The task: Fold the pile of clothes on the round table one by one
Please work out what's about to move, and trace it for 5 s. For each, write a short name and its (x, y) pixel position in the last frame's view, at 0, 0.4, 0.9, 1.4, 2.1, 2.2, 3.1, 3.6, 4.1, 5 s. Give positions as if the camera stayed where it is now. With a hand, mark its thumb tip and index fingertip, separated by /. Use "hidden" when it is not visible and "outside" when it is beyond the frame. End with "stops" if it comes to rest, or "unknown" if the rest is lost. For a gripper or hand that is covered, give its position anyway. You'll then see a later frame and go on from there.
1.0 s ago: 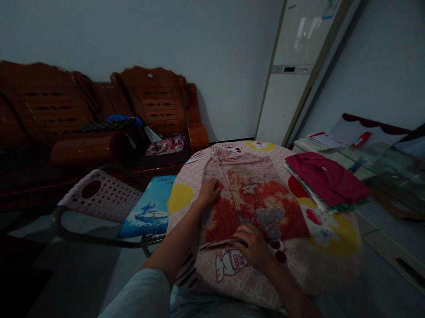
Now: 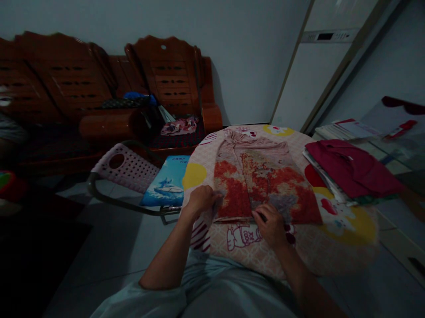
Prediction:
pink shirt with red floral print: (260, 178) (260, 178) (260, 178) (259, 177) (257, 177) (257, 176) (255, 176) (254, 176) (250, 175) (247, 177)
left hand: (220, 195)/(210, 199) (220, 204)/(212, 209) (212, 205)/(206, 214) (232, 194)/(233, 181) (278, 203)/(281, 187) (281, 208)/(285, 194) (277, 206)/(284, 198) (279, 209)/(286, 201) (278, 195)/(281, 190) (266, 205)/(272, 201)
right hand: (255, 211)/(253, 215) (249, 212)/(251, 216) (245, 215)/(246, 221) (244, 216)/(246, 221) (308, 204)/(309, 205) (308, 206)/(308, 208) (311, 209)/(313, 215) (318, 215)/(317, 213) (285, 204)/(280, 202) (279, 151)/(277, 150)

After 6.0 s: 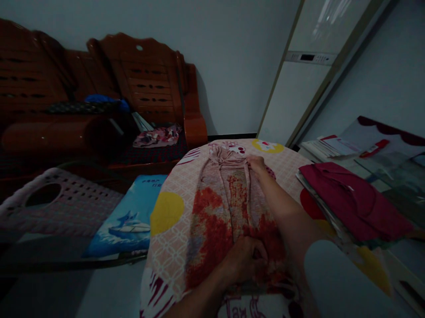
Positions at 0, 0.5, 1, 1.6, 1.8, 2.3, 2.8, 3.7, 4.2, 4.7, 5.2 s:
left hand: (263, 264)/(268, 264) (258, 264)/(262, 262) (253, 271)/(254, 275) (270, 272)/(281, 252) (270, 273)/(281, 253) unknown
right hand: (247, 161)/(245, 162) (264, 176)/(259, 172) (271, 203)/(263, 197) (254, 180)/(249, 176) (253, 177)/(251, 176) (243, 177)/(237, 173) (241, 180)/(239, 180) (221, 171)/(220, 172) (226, 173)/(225, 172) (256, 215)/(254, 217) (278, 249)/(275, 249)

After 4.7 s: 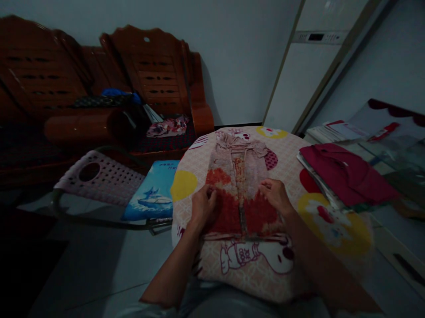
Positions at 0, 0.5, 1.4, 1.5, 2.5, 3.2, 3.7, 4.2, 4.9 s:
left hand: (215, 191)/(216, 193) (205, 202)/(206, 200) (203, 212)/(200, 211) (207, 212)/(207, 208) (240, 226)/(243, 227) (247, 212)/(252, 207) (245, 174)/(249, 173) unknown
right hand: (258, 186)/(256, 189) (275, 211)/(273, 212) (264, 223)/(260, 224) (260, 225)/(259, 227) (254, 232)/(254, 236) (249, 234)/(252, 236) (250, 233)/(251, 236) (250, 233)/(251, 239) (259, 232)/(255, 232)

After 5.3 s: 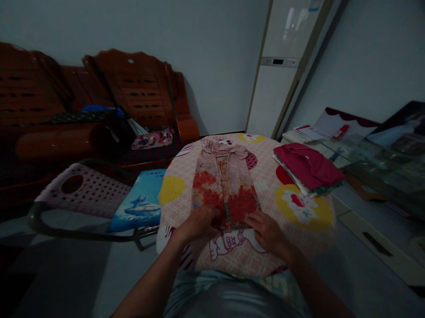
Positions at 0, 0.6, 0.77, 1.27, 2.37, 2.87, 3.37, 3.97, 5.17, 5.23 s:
pink shirt with red floral print: (224, 183) (224, 181) (222, 176) (222, 165) (233, 186) (234, 192) (235, 198) stops
left hand: (218, 229)/(218, 221) (210, 225)/(218, 222) (205, 211)/(214, 208) (210, 181)/(217, 174) unknown
right hand: (257, 231)/(243, 222) (261, 219)/(250, 214) (258, 202)/(249, 199) (247, 178)/(242, 173) (269, 206)/(266, 209) unknown

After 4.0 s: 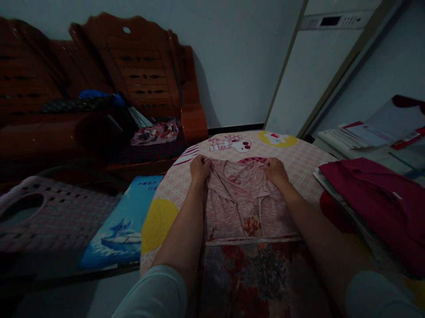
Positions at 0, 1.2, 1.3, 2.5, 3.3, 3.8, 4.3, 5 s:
left hand: (207, 161)/(208, 160) (206, 161)/(206, 161) (207, 161)/(207, 161) (205, 169)/(205, 161) (208, 174)/(208, 163) (209, 158)/(210, 149) (204, 166)/(210, 160) (204, 161)/(207, 161)
right hand: (265, 166)/(264, 166) (221, 165)/(221, 167) (220, 164)/(219, 166) (237, 184)/(231, 185) (224, 200)/(220, 192) (231, 195)/(226, 184) (237, 187)/(231, 180) (236, 183)/(231, 181)

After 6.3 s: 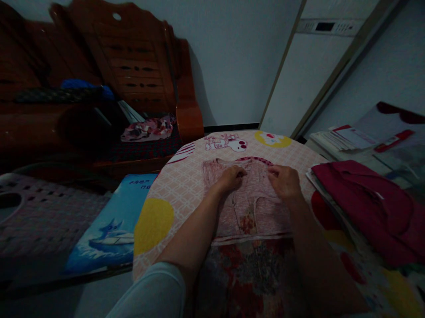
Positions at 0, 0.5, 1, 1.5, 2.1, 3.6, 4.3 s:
left hand: (240, 178)/(246, 175) (255, 184)/(258, 180) (249, 178)/(248, 161) (237, 174)/(240, 165) (232, 176)/(236, 166) (233, 189)/(235, 190) (228, 246)/(228, 235)
right hand: (268, 174)/(265, 172) (274, 181)/(280, 186) (277, 168)/(275, 165) (270, 167)/(262, 163) (265, 161)/(261, 160) (269, 213)/(263, 206) (276, 240)/(270, 230)

